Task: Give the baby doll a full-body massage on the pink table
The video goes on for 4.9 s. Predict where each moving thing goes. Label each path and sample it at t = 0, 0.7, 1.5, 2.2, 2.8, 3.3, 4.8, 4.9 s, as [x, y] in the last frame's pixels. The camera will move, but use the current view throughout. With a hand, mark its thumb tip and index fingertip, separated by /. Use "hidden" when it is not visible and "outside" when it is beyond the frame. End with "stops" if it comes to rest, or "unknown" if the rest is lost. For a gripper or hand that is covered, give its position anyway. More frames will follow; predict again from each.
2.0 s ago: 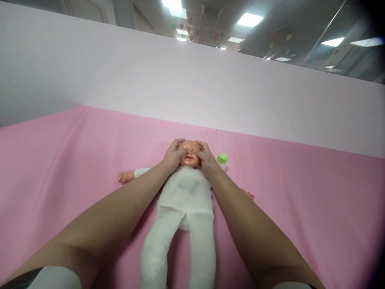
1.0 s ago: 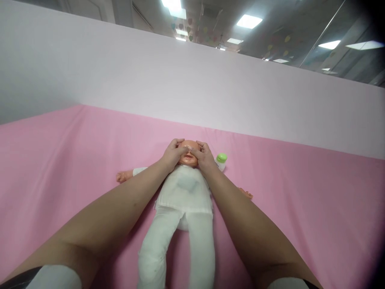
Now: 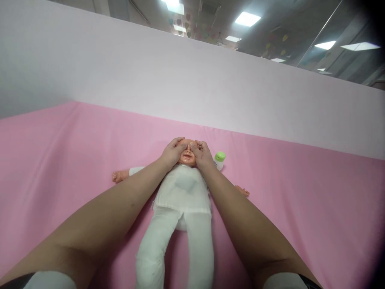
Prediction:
left hand: [187, 145]/[185, 139] [187, 145]/[184, 140] [187, 145]/[185, 140] [186, 159]/[181, 147] [184, 156]/[179, 146] [183, 155]/[182, 149] [185, 156]/[181, 152] [183, 155]/[180, 152]
right hand: [191, 144]/[194, 142] [188, 145]/[194, 142] [189, 145]/[194, 143] [191, 157]/[196, 148] [189, 158]/[194, 147] [193, 155]/[194, 150] [189, 158]/[195, 157] [191, 157]/[194, 155]

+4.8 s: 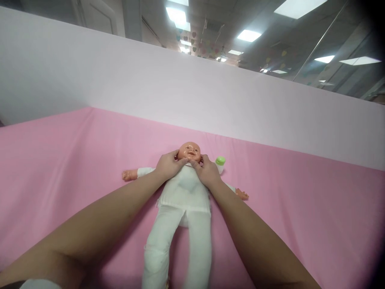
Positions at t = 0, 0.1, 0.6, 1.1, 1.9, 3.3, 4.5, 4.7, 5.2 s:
right hand: [192, 160]/[198, 159] [195, 159]/[197, 157] [196, 157]/[199, 154] [195, 159]/[195, 160] [193, 158]/[194, 157] [188, 161]/[199, 150] [214, 166]/[218, 151] [218, 166]/[218, 152] [214, 167]/[218, 151]

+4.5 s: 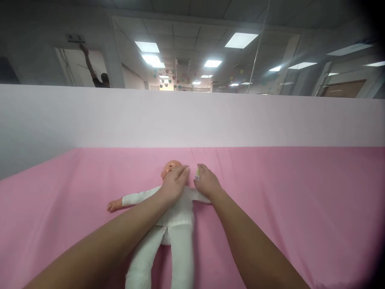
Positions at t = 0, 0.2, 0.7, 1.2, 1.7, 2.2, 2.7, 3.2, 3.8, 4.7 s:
right hand: [196, 179]/[198, 164] [200, 178]/[198, 165] [196, 180]/[197, 164] [144, 223]/[147, 192] [143, 229]/[149, 189] [138, 248]/[140, 203] [148, 228]/[145, 195] [137, 242]/[144, 193] [134, 253]/[139, 199] [140, 232]/[147, 189]

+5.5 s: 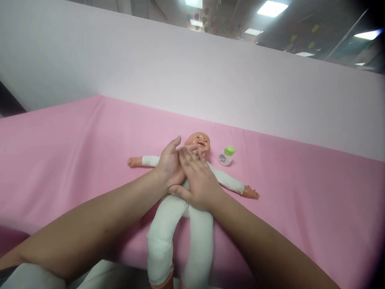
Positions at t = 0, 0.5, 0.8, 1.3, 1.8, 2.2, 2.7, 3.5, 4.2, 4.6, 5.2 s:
left hand: [182, 136]/[198, 144] [186, 162]/[188, 160] [187, 162]/[189, 160] [190, 208]/[211, 200] [190, 184]/[200, 159] [185, 166]/[189, 153] [186, 168]/[191, 154] [189, 174]/[194, 156] [184, 161]/[187, 154] [184, 162]/[186, 154] [192, 192]/[205, 171]
right hand: [170, 187]/[176, 155] [189, 241]/[173, 212] [189, 217]/[180, 184] [206, 170]/[203, 158] [205, 173]/[205, 158] [188, 241]/[173, 210] [201, 177]/[198, 161] [212, 174]/[204, 159] [189, 216]/[181, 183] [206, 172]/[200, 158] [211, 172]/[201, 159]

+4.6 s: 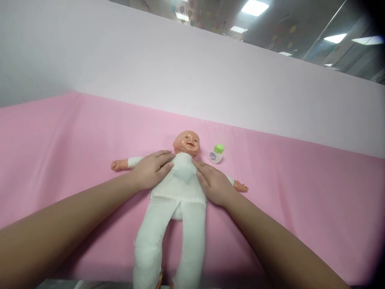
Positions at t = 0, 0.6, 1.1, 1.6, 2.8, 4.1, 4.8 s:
baby doll in white outfit: [180, 184] [180, 184] [179, 186] [180, 184] [182, 175] stops
left hand: [173, 165]/[176, 156] [183, 198]/[195, 174] [177, 169]/[178, 157] [177, 169]/[178, 156] [179, 173]/[185, 158] [135, 149]/[131, 140] [135, 147]/[132, 144]
right hand: [197, 174]/[190, 160] [202, 173]/[191, 161] [192, 209]/[176, 190] [186, 197]/[180, 172] [201, 170]/[200, 161] [240, 168]/[238, 162] [237, 170]/[237, 169]

